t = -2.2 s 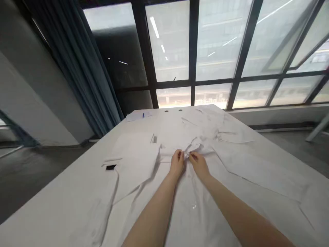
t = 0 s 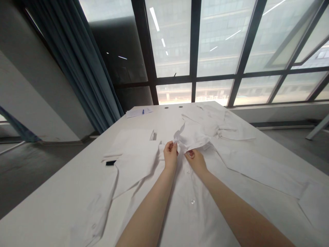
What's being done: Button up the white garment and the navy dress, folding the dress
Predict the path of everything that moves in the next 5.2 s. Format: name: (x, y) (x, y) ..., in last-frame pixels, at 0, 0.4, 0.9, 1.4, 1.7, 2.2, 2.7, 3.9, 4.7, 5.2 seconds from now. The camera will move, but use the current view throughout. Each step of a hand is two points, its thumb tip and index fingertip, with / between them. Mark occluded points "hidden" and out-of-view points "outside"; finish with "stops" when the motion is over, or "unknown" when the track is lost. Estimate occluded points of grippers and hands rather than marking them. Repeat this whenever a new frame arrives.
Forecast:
white button-up shirt: (192, 193) (192, 194) (191, 193) (191, 192) (191, 193) (191, 193) (188, 193) (190, 204) stops
left hand: (177, 143)/(177, 143) (181, 153)/(184, 149) (181, 158)/(185, 149) (185, 155)/(186, 153) (183, 153)/(185, 152) (185, 154)/(187, 154) (174, 147)/(175, 148) (186, 172)/(188, 171) (189, 171)/(192, 172) (189, 170)/(193, 171)
right hand: (186, 154)/(188, 153) (186, 155)/(187, 154) (186, 155)/(186, 154) (188, 152)/(186, 154) (187, 152)/(186, 154) (188, 152)/(187, 154) (190, 149)/(191, 154) (190, 170)/(190, 172) stops

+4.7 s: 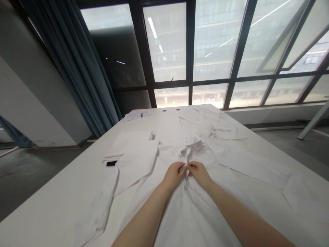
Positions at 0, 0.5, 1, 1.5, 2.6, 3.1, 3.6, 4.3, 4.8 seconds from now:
white button-up shirt: (187, 198) (186, 198) (187, 198) (187, 199) (186, 207) (190, 207) (188, 201) (190, 199) (191, 197)
left hand: (186, 168)/(188, 169) (186, 167)/(189, 167) (186, 168)/(188, 167) (185, 168)/(187, 168) (176, 162)/(176, 160) (187, 185)/(188, 181) (186, 181)/(188, 186) (188, 180)/(192, 184) (188, 181)/(193, 180)
right hand: (186, 166)/(186, 168) (186, 166)/(186, 167) (186, 166)/(186, 168) (187, 164)/(188, 170) (189, 187)/(191, 190) (190, 181)/(189, 186) (188, 180)/(187, 183) stops

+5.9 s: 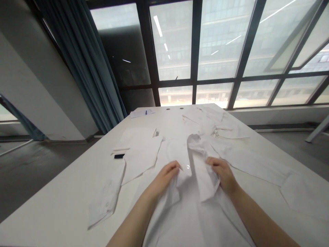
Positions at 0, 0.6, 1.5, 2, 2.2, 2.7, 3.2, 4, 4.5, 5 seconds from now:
white button-up shirt: (190, 193) (186, 174) (184, 165) (185, 172) (186, 181) (187, 189) (184, 167) (183, 151) (180, 149) (179, 131)
left hand: (176, 171)/(177, 176) (172, 135)/(171, 133) (167, 140)/(166, 132) (114, 190)/(111, 183) (109, 176)/(107, 178) (161, 210)/(165, 188) (183, 180)/(178, 164) unknown
right hand: (212, 169)/(213, 175) (198, 143)/(198, 133) (205, 148)/(197, 137) unknown

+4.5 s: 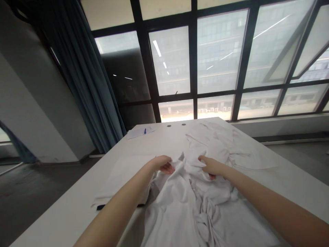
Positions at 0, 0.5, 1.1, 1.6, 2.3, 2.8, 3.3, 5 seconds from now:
white button-up shirt: (191, 196) (186, 163) (190, 153) (190, 158) stops
white long-sleeved garment: (123, 176) (123, 176) (123, 176) (123, 176) (122, 184) (123, 177) (123, 175) hidden
right hand: (205, 170)/(199, 165) (191, 130)/(192, 119) (190, 184)/(189, 173) (183, 195)/(179, 179) (136, 208)/(137, 196) (141, 179)/(139, 184) (135, 184)/(136, 175) unknown

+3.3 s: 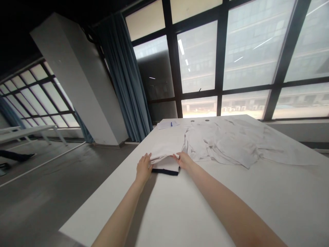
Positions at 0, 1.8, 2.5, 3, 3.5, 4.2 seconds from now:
white long-sleeved garment: (167, 148) outside (239, 215) (239, 206) (233, 200) (263, 230)
left hand: (152, 163)/(151, 154) outside (214, 191)/(210, 171) (209, 166)/(211, 166) (224, 195)/(214, 174) (243, 231)/(232, 211)
right hand: (176, 154)/(176, 148) outside (252, 195)/(244, 175) (248, 170)/(241, 170) (229, 188)/(230, 174) (315, 206)/(310, 205)

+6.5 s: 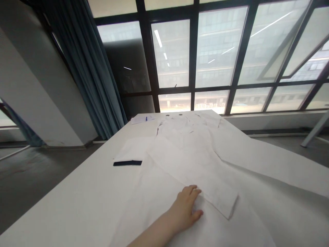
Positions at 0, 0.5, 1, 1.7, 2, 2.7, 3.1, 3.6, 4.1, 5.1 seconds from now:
white long-sleeved garment: (190, 189) (197, 190) (186, 184) (187, 180) (186, 173) (182, 161) (183, 169) (184, 188) (185, 189) (186, 193)
left hand: (202, 216)/(203, 192) (189, 177)/(193, 176) (93, 200)/(63, 205) (167, 189)/(168, 175) (174, 162)/(176, 157) (180, 157)/(179, 151) (176, 152)/(177, 149) (181, 161)/(182, 159) (181, 159)/(182, 161) (183, 162)/(185, 159)

